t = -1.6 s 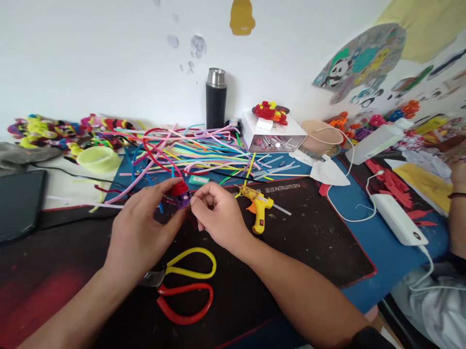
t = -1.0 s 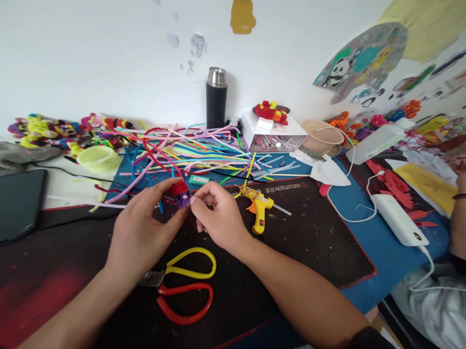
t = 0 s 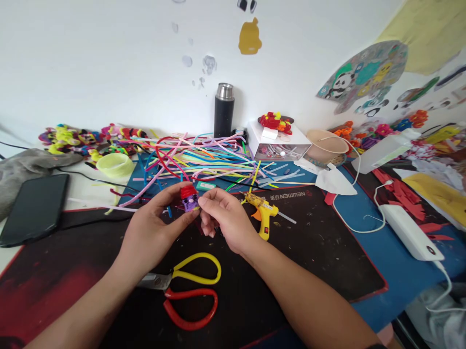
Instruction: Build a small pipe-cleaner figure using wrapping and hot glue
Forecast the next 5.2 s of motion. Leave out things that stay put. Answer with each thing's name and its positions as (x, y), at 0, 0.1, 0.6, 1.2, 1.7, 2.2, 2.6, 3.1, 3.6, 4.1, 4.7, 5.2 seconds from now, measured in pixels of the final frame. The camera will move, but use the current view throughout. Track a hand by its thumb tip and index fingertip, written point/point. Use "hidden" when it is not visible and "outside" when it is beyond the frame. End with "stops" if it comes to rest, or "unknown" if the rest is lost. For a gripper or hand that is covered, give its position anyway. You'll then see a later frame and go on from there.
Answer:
left hand: (199, 206)/(189, 187) (198, 207)/(190, 186) (202, 208)/(192, 186) (204, 210)/(195, 186) (191, 202)/(196, 188) (192, 204)/(195, 190) (189, 205)/(194, 190) (190, 206)/(195, 189) (191, 206)/(196, 189) (196, 218)/(200, 186) (199, 208)/(193, 184) (197, 203)/(189, 181)
right hand: (193, 197)/(202, 205) (192, 198)/(202, 205) (192, 198)/(201, 207) (193, 197)/(192, 216) (194, 201)/(207, 224) (193, 203)/(203, 227) (192, 204)/(202, 225) (192, 205)/(202, 226) (191, 207)/(201, 228) (193, 204)/(192, 221) (196, 195)/(199, 218) (195, 199)/(201, 204)

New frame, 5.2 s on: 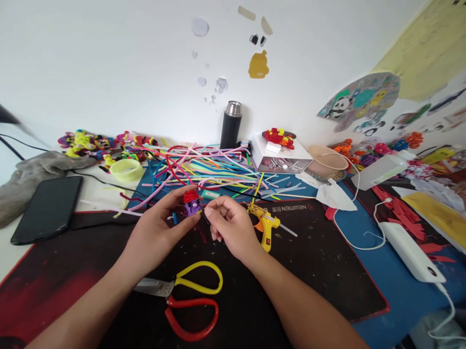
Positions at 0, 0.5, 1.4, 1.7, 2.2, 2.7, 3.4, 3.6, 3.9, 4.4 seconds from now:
red and purple pipe-cleaner figure: (192, 203) (196, 207) (198, 209) (197, 209) (198, 210) (195, 206) (198, 208) (198, 208) (201, 211) (198, 206)
left hand: (205, 211)/(197, 189) (206, 216)/(200, 192) (198, 216)/(202, 195) (198, 216)/(201, 195) (198, 216)/(201, 195) (202, 213)/(197, 192) (205, 215)/(199, 193) (204, 216)/(200, 195) (205, 220)/(206, 197) (207, 215)/(198, 195)
right hand: (203, 207)/(208, 212) (202, 209)/(208, 214) (205, 214)/(209, 218) (205, 214)/(209, 217) (205, 214)/(209, 218) (204, 210)/(208, 216) (208, 203)/(213, 208) (207, 203)/(212, 208) (206, 203)/(214, 208) (211, 197)/(210, 207)

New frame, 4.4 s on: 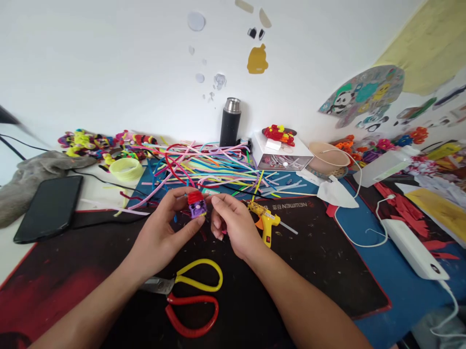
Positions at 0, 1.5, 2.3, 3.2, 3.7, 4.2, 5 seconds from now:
left hand: (206, 214)/(196, 194) (201, 211)/(204, 195) (203, 212)/(204, 198) (210, 220)/(208, 195) (208, 219)/(204, 190) (205, 218)/(206, 204) (200, 216)/(206, 211)
right hand: (209, 195)/(209, 205) (209, 198)/(208, 215) (206, 199)/(208, 217) (209, 198)/(211, 219) (208, 197)/(210, 219) (208, 196)/(212, 218) (210, 195)/(212, 215)

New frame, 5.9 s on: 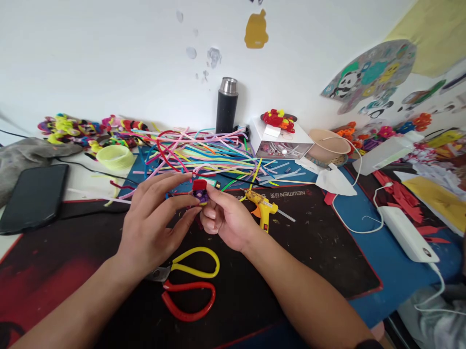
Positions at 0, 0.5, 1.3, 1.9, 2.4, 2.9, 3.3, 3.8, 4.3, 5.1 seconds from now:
left hand: (193, 205)/(200, 201) (194, 205)/(202, 205) (195, 200)/(189, 174) (197, 203)/(192, 179) (198, 202)/(193, 182) (193, 195)/(193, 180) (195, 198)/(195, 182) stops

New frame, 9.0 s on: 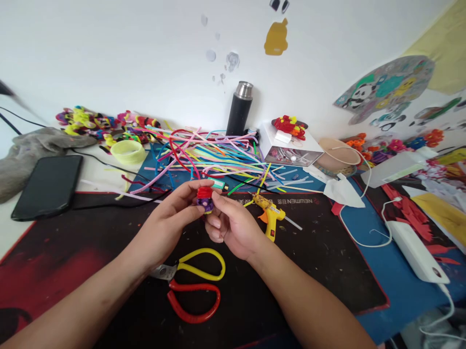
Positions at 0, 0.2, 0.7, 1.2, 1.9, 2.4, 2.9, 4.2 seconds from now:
red and purple pipe-cleaner figure: (205, 199) (205, 198) (205, 199) (207, 198) (207, 198) (205, 195) (207, 195) (213, 190)
left hand: (210, 204)/(212, 185) (209, 204)/(212, 185) (211, 206)/(212, 185) (214, 213)/(214, 182) (216, 208)/(216, 183) (213, 206)/(213, 181) (215, 205)/(214, 181) (195, 193)/(192, 163)
right hand: (210, 188)/(213, 210) (210, 188)/(213, 210) (213, 188)/(213, 210) (214, 187)/(214, 208) (214, 188)/(212, 209) (213, 189)/(213, 208) (213, 188)/(211, 211) (221, 184)/(214, 205)

